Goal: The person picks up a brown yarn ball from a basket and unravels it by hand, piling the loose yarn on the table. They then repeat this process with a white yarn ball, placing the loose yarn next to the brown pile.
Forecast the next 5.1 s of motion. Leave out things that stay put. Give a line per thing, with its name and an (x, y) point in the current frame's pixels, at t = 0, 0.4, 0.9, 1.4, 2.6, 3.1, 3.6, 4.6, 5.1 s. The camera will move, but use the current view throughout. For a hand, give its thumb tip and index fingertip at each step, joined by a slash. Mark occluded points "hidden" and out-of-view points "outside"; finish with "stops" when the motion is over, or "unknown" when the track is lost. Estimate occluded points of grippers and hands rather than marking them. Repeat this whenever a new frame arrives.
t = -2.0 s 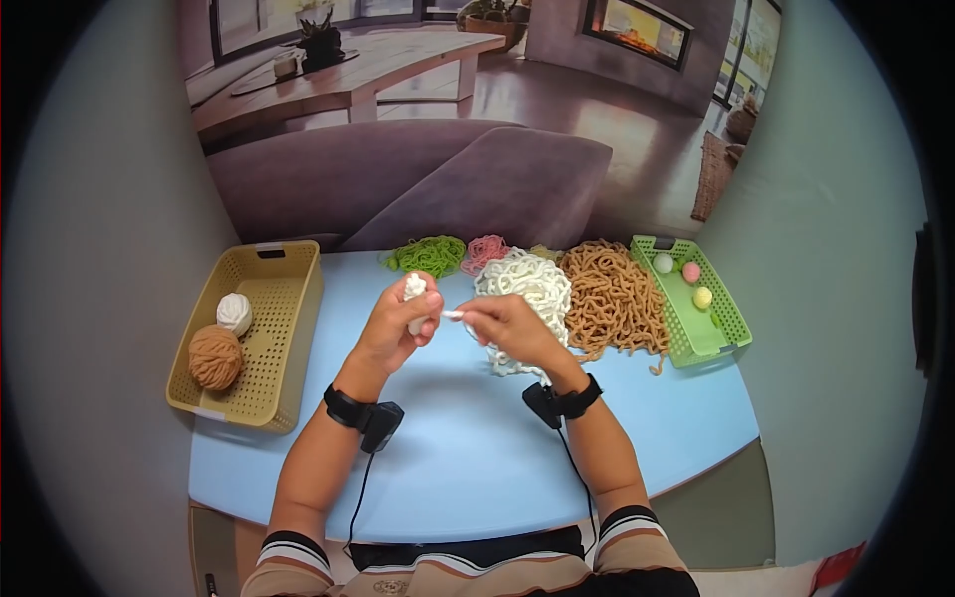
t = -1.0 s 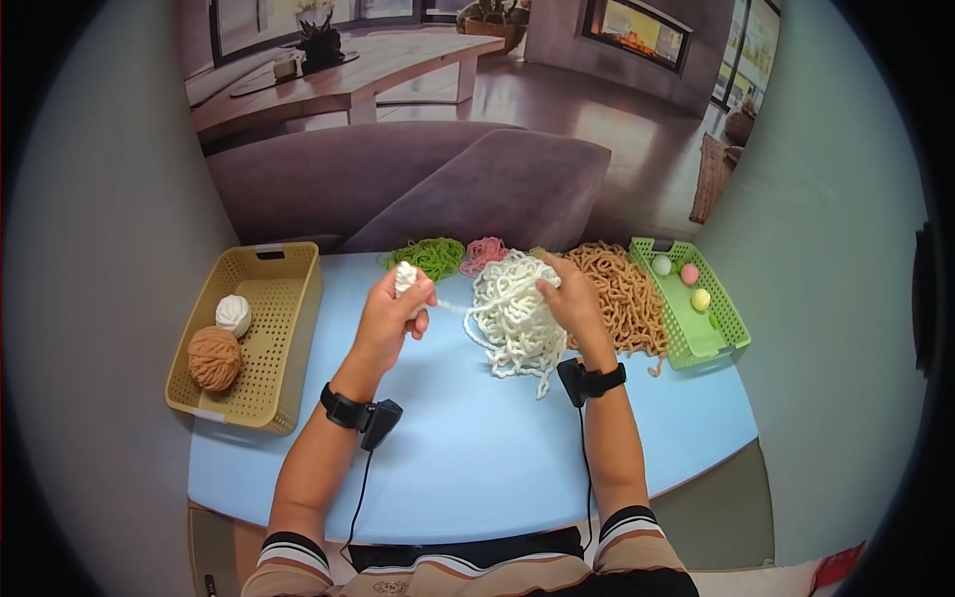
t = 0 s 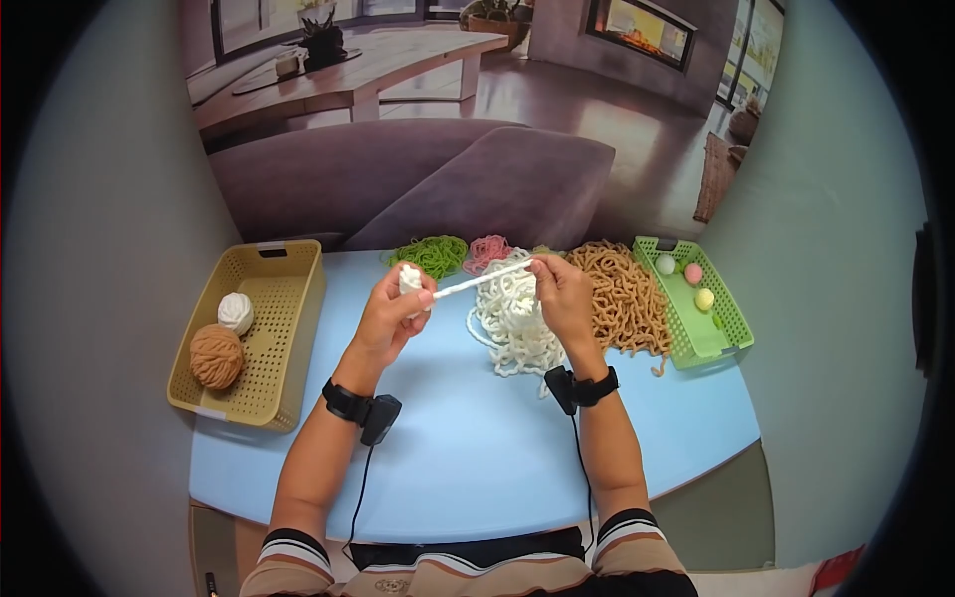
thick white yarn: (410, 284) (405, 313) (379, 293) (431, 318) (400, 322) (397, 296) (394, 276) (424, 273) (433, 269)
left hand: (428, 292)/(421, 285) (413, 309)/(417, 304) (396, 275)/(398, 274) (454, 313)/(457, 310) (415, 299)/(413, 297) (416, 289)/(409, 288) (416, 275)/(406, 271) (426, 280)/(430, 275) (426, 279)/(433, 264)
right hand: (533, 261)/(529, 264) (537, 263)/(535, 266) (569, 253)/(561, 248) (455, 335)/(441, 307) (508, 277)/(500, 286) (532, 263)/(524, 268) (542, 264)/(538, 261) (494, 306)/(491, 305) (549, 257)/(551, 252)

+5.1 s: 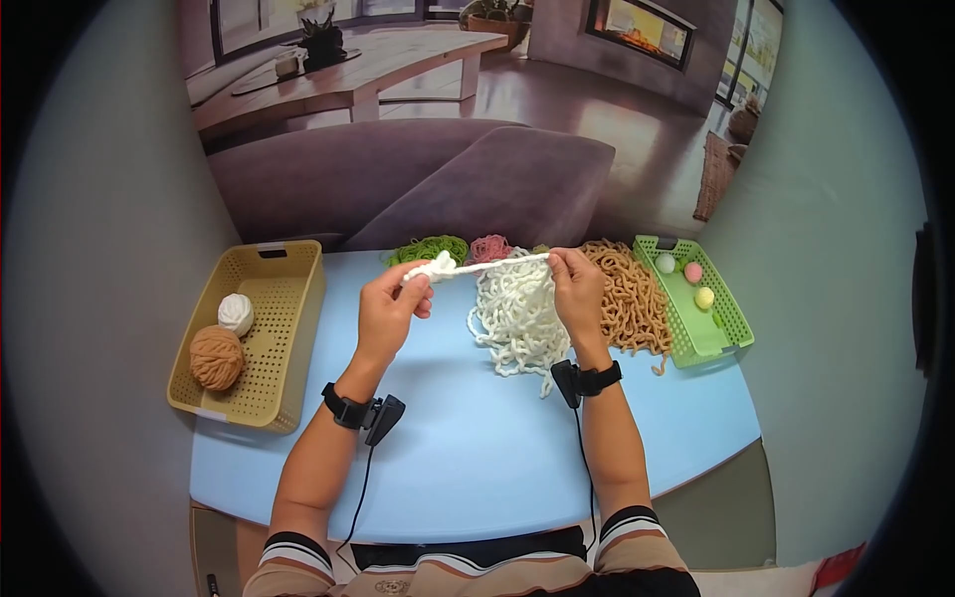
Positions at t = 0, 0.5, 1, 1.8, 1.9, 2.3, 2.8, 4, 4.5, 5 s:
thick white yarn: (434, 269) (452, 300) (455, 306) (445, 294) (472, 320) (463, 314) (441, 277) (459, 307) (465, 290) (451, 293)
left hand: (427, 279)/(434, 264) (444, 293)/(448, 292) (444, 300)/(443, 298) (443, 295)/(437, 290) (466, 322)/(463, 314) (454, 312)/(449, 307) (425, 275)/(424, 273) (451, 298)/(453, 295) (451, 298)/(450, 290) (443, 300)/(441, 294)
right hand: (549, 256)/(551, 251) (477, 306)/(470, 301) (521, 267)/(515, 272) (477, 305)/(473, 306) (500, 281)/(495, 285) (539, 258)/(528, 262) (458, 321)/(447, 311) (477, 311)/(467, 282) (512, 283)/(513, 282) (575, 244)/(570, 238)

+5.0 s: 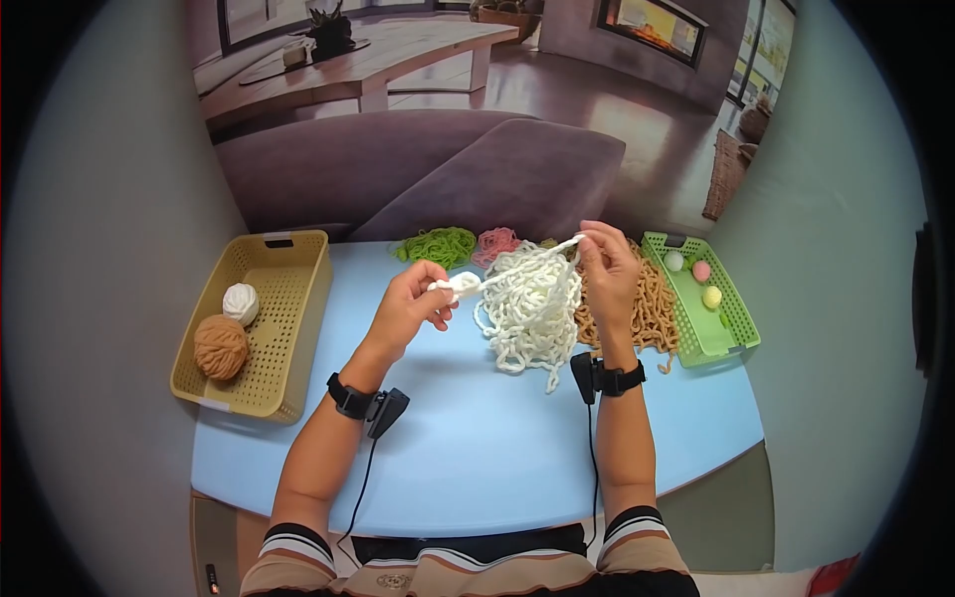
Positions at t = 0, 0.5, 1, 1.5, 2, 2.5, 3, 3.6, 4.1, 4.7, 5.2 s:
thick white yarn: (458, 285) (473, 297) (466, 307) (416, 283) (449, 277) (389, 264) (398, 248) (452, 283) (515, 303) (503, 305) (498, 310)
left hand: (450, 292)/(449, 286) (464, 297)/(462, 293) (471, 303)/(466, 304) (415, 267)/(418, 283) (446, 273)/(445, 274) (389, 258)/(398, 245) (386, 243)/(394, 239) (446, 277)/(452, 266) (436, 279)/(443, 278) (425, 271)/(439, 288) (383, 247)/(412, 253)
right hand: (584, 238)/(580, 232) (523, 275)/(518, 256) (524, 261)/(518, 268) (605, 232)/(591, 226) (515, 279)/(515, 240) (550, 260)/(551, 254) (561, 215)/(558, 206) (527, 252)/(522, 229) (573, 200)/(561, 208) (573, 190)/(568, 200) (557, 236)/(560, 223)

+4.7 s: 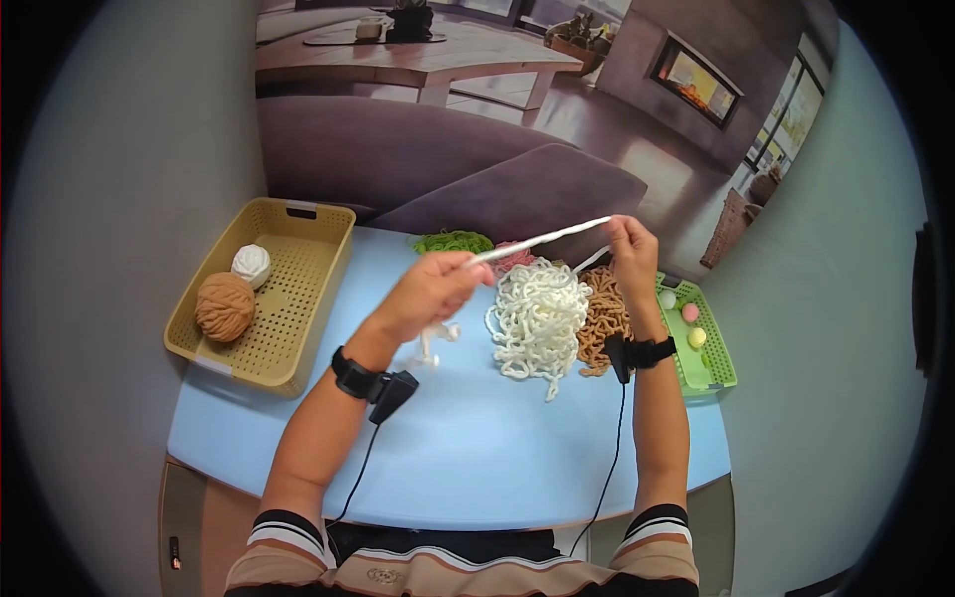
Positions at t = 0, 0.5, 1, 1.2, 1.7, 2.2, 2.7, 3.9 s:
thick white yarn: (534, 310) (543, 313) (544, 309) (551, 288) (555, 288) (541, 297) (545, 295) (547, 303)
left hand: (482, 266)/(488, 284) (453, 235)/(477, 246) (497, 268)/(527, 249) (520, 292)/(548, 283) (532, 331)/(534, 349) (521, 336)/(522, 349) (517, 319)/(521, 334) (530, 393)/(513, 397)
right hand: (609, 220)/(601, 228) (581, 258)/(584, 247) (531, 371)/(518, 355) (540, 330)/(537, 320) (535, 298)/(512, 308) (571, 275)/(574, 285) (548, 304)/(543, 308) (594, 278)/(575, 253)

